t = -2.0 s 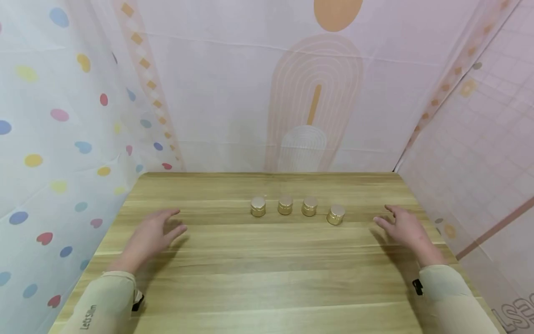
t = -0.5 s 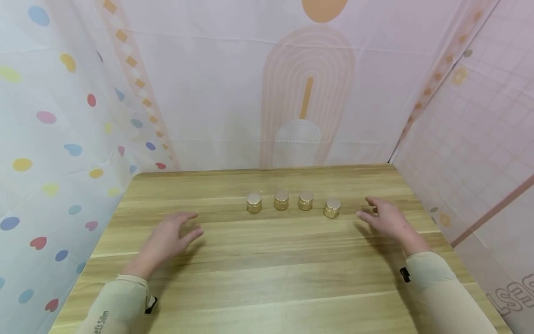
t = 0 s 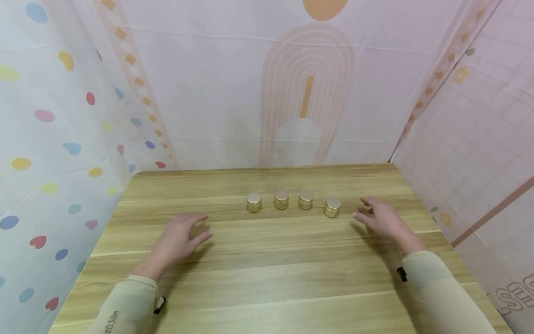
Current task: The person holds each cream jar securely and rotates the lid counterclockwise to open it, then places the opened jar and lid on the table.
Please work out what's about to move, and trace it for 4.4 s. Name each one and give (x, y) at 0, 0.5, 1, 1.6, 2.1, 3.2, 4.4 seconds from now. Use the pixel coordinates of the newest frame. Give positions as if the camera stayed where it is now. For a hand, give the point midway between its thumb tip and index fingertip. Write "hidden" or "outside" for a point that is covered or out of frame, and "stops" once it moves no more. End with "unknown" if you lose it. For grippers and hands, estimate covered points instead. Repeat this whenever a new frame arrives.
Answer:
left hand: (198, 224) (203, 224) (212, 225) (218, 227) (221, 229) (228, 231) (229, 234)

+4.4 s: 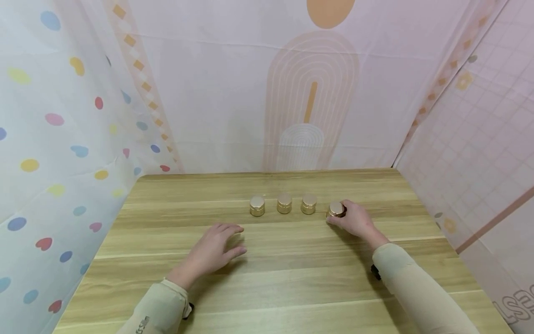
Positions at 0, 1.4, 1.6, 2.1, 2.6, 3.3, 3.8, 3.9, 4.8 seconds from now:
gold cream jar: (335, 214) (338, 214) (338, 214) (338, 212) (337, 211) (329, 213) (322, 214) (321, 215) (297, 225)
gold jar lid: (336, 208) (340, 207) (340, 206) (338, 204) (335, 204) (326, 206) (318, 209) (317, 209) (291, 220)
left hand: (233, 238) (233, 239) (233, 239) (233, 239) (233, 240) (237, 240) (241, 238) (241, 238) (261, 223)
right hand: (320, 213) (322, 213) (323, 213) (323, 208) (321, 210) (311, 215) (305, 215) (303, 215) (279, 230)

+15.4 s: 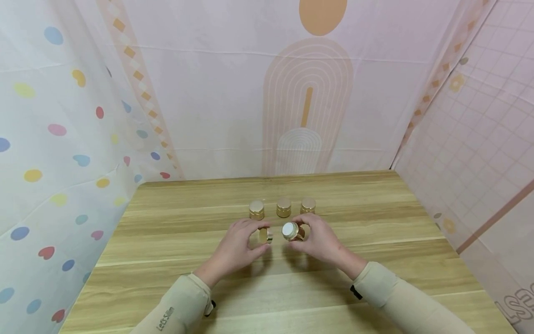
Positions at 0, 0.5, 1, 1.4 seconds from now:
gold cream jar: (294, 232) (294, 235) (287, 239) (277, 240)
gold jar lid: (265, 236) (260, 237) (252, 234) (238, 229)
left hand: (259, 233) (251, 236) (242, 235) (227, 235)
right hand: (277, 233) (277, 236) (272, 240) (261, 240)

